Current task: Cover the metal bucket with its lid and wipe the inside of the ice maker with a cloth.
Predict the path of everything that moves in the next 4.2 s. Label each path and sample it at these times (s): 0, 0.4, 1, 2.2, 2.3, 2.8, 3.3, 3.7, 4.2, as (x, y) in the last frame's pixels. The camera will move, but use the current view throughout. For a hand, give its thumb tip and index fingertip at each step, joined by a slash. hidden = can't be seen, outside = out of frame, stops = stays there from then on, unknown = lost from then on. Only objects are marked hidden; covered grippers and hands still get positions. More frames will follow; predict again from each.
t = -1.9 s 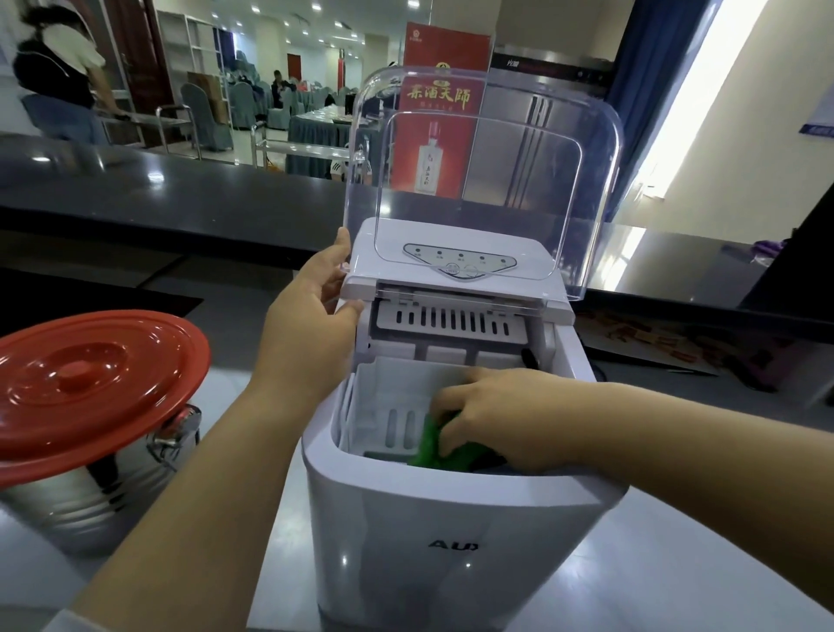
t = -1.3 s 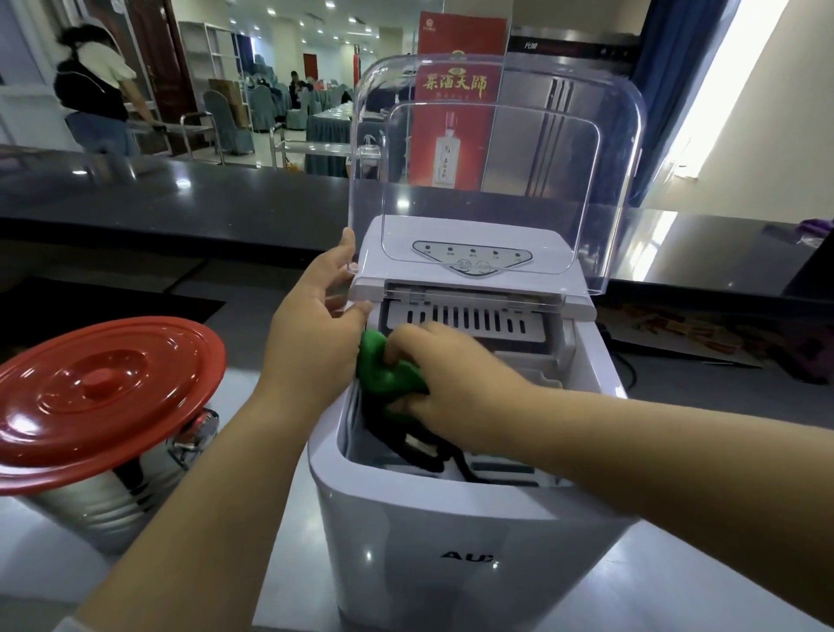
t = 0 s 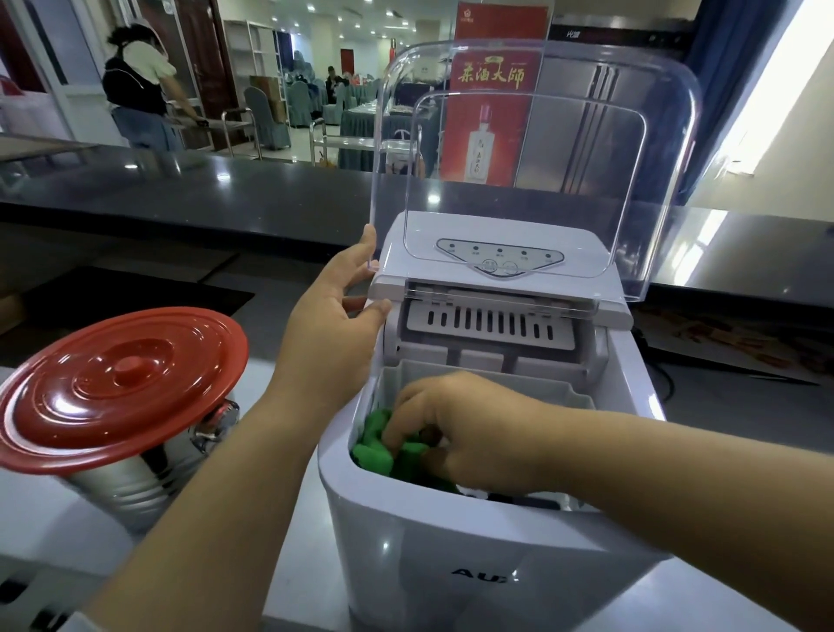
green cloth with black trim: (390, 452) (394, 443) (427, 470) (459, 474) (471, 478) (406, 451) (474, 476) (513, 485) (578, 480)
right hand: (426, 452)/(369, 452) (418, 435)/(377, 428) (449, 494)/(437, 492) (484, 500)/(423, 483) (494, 488)/(439, 487) (429, 452)/(381, 431) (494, 464)/(435, 473) (514, 483)/(457, 501) (578, 462)/(556, 443)

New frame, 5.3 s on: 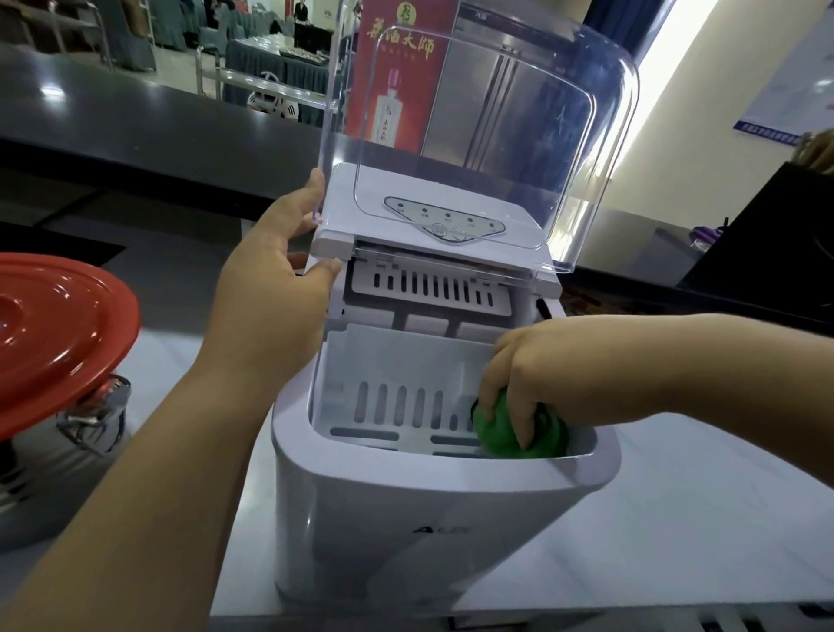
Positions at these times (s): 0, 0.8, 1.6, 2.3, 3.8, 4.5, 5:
green cloth with black trim: (516, 431) (437, 440) (382, 435) (374, 432) (352, 420) (377, 430) (360, 428)
right hand: (534, 414)/(499, 444) (474, 427)/(458, 450) (419, 445)/(398, 460) (408, 440)/(385, 454) (390, 427)/(355, 432) (409, 452)/(360, 452) (389, 440)/(332, 439)

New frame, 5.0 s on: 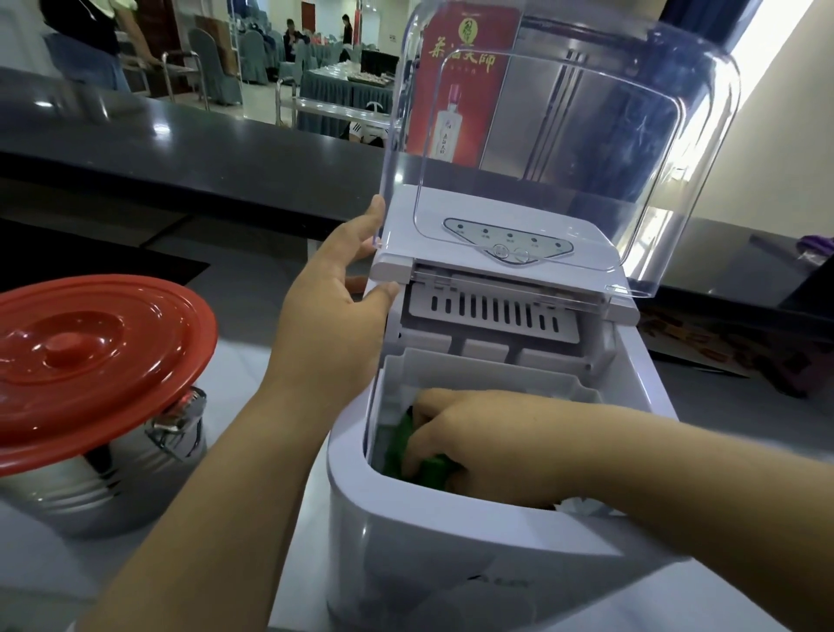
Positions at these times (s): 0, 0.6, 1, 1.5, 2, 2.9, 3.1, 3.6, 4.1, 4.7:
green cloth with black trim: (414, 456) (461, 451) (518, 474) (440, 471) (400, 455) (407, 448) (407, 451) (403, 460) (417, 453) (427, 419)
left hand: (392, 280)/(379, 189) (392, 280)/(380, 191) (393, 280)/(381, 191) (392, 279)/(380, 190) (393, 281)/(386, 194) (393, 280)/(381, 189) (392, 280)/(380, 191) (389, 281)/(379, 192) (391, 280)/(382, 190) (391, 283)/(384, 222)
right hand: (443, 471)/(386, 465) (494, 445)/(443, 445) (549, 458)/(505, 487) (484, 485)/(430, 502) (421, 492)/(373, 481) (403, 484)/(383, 444) (411, 479)/(367, 412) (396, 482)/(369, 439) (402, 472)/(385, 441) (425, 416)/(400, 374)

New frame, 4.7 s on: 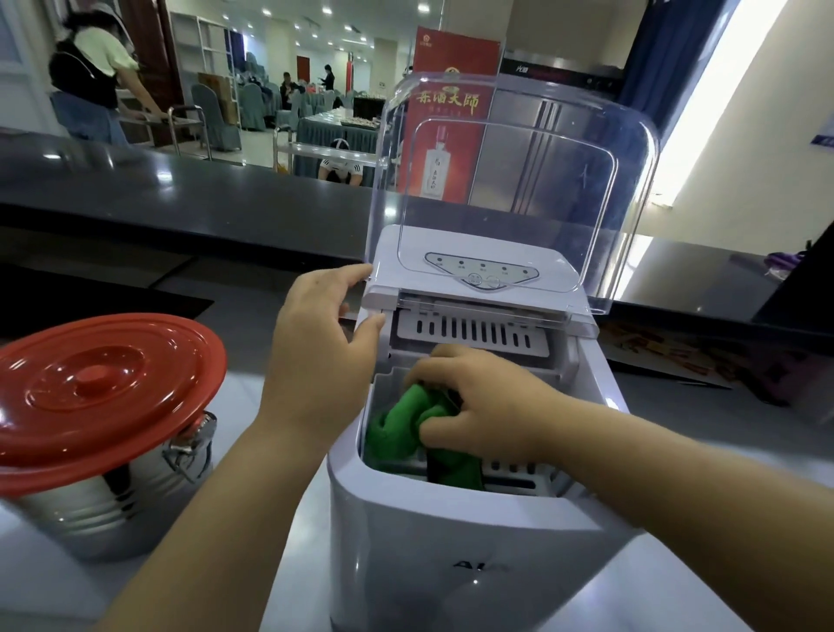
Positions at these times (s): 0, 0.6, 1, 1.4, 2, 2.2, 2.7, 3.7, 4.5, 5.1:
green cloth with black trim: (414, 427) (455, 373) (438, 396) (423, 392) (427, 395) (426, 382) (500, 358) (790, 455) (696, 507) (775, 477)
small clear scrap: hidden hidden hidden hidden (490, 358) (513, 365) (652, 366) hidden (686, 570) (714, 582)
left hand: (379, 310)/(371, 260) (459, 354)/(459, 345) (424, 346)/(432, 353) (411, 355)/(428, 345) (406, 347)/(422, 353) (410, 323)/(407, 330) (458, 298)/(450, 298) (763, 419)/(805, 412) (659, 471)/(705, 472) (745, 438)/(774, 418)
right hand: (412, 424)/(390, 389) (450, 367)/(453, 337) (438, 377)/(425, 337) (453, 362)/(437, 350) (492, 336)/(484, 329) (519, 340)/(508, 336) (621, 347)/(607, 355) (758, 482)/(748, 471) (683, 561)/(662, 542) (763, 470)/(749, 469)

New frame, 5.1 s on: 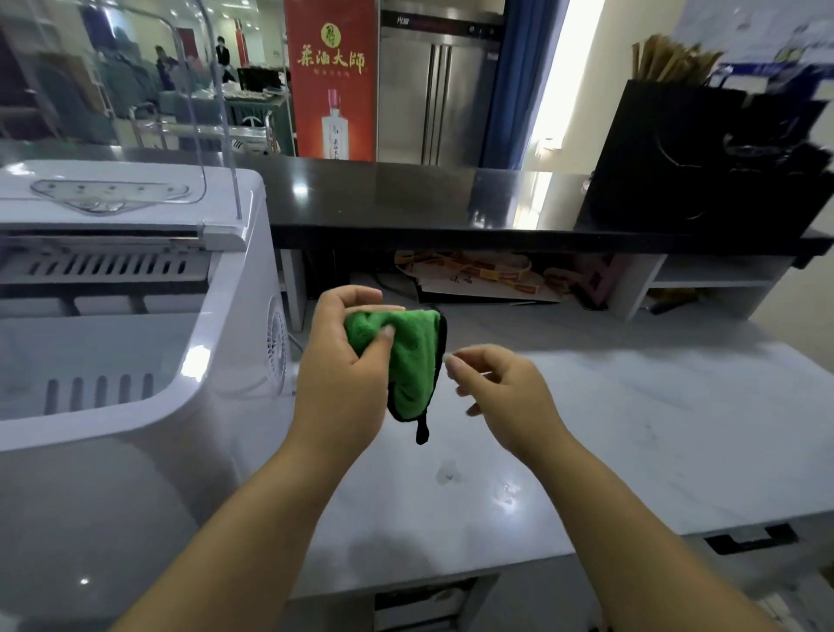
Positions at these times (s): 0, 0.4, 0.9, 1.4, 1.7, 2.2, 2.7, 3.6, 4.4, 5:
green cloth with black trim: (404, 356) (392, 286) (229, 180) (20, 148) outside (14, 107) outside outside (48, 195) (64, 14)
left hand: (387, 324)/(383, 296) (377, 238)/(367, 204) (146, 99)/(111, 60) outside outside outside outside outside outside outside
right hand: (448, 357)/(445, 360) (397, 302)/(406, 278) (256, 180)/(281, 168) (15, 128)/(17, 91) outside (82, 154)/(16, 69) outside (62, 215)/outside (112, 237)/(46, 174) (121, 70)/outside

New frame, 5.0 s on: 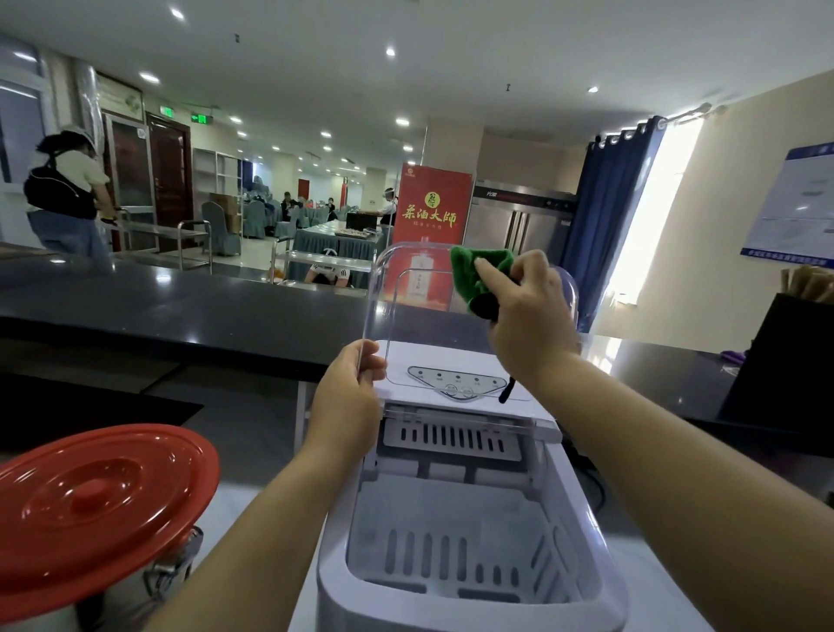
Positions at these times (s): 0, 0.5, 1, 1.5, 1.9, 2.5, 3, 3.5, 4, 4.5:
green cloth with black trim: (477, 276) (428, 390) (498, 285) (492, 353) (484, 357) (526, 329) (504, 348) (544, 300) (537, 389) (445, 451)
left hand: (364, 366)/(383, 346) (374, 357)/(362, 308) (388, 362)/(363, 306) (396, 367)/(358, 307) (401, 374)/(360, 308) (397, 376)/(362, 310) (397, 379)/(361, 310) (397, 379)/(361, 313) (391, 374)/(360, 313) (357, 389)/(357, 353)
right hand: (498, 307)/(486, 262) (466, 429)/(432, 383) (528, 320)/(513, 274) (518, 391)/(504, 335) (520, 379)/(493, 342) (539, 371)/(540, 331) (536, 382)/(524, 340) (555, 328)/(559, 300) (539, 411)/(552, 402) (439, 454)/(433, 424)

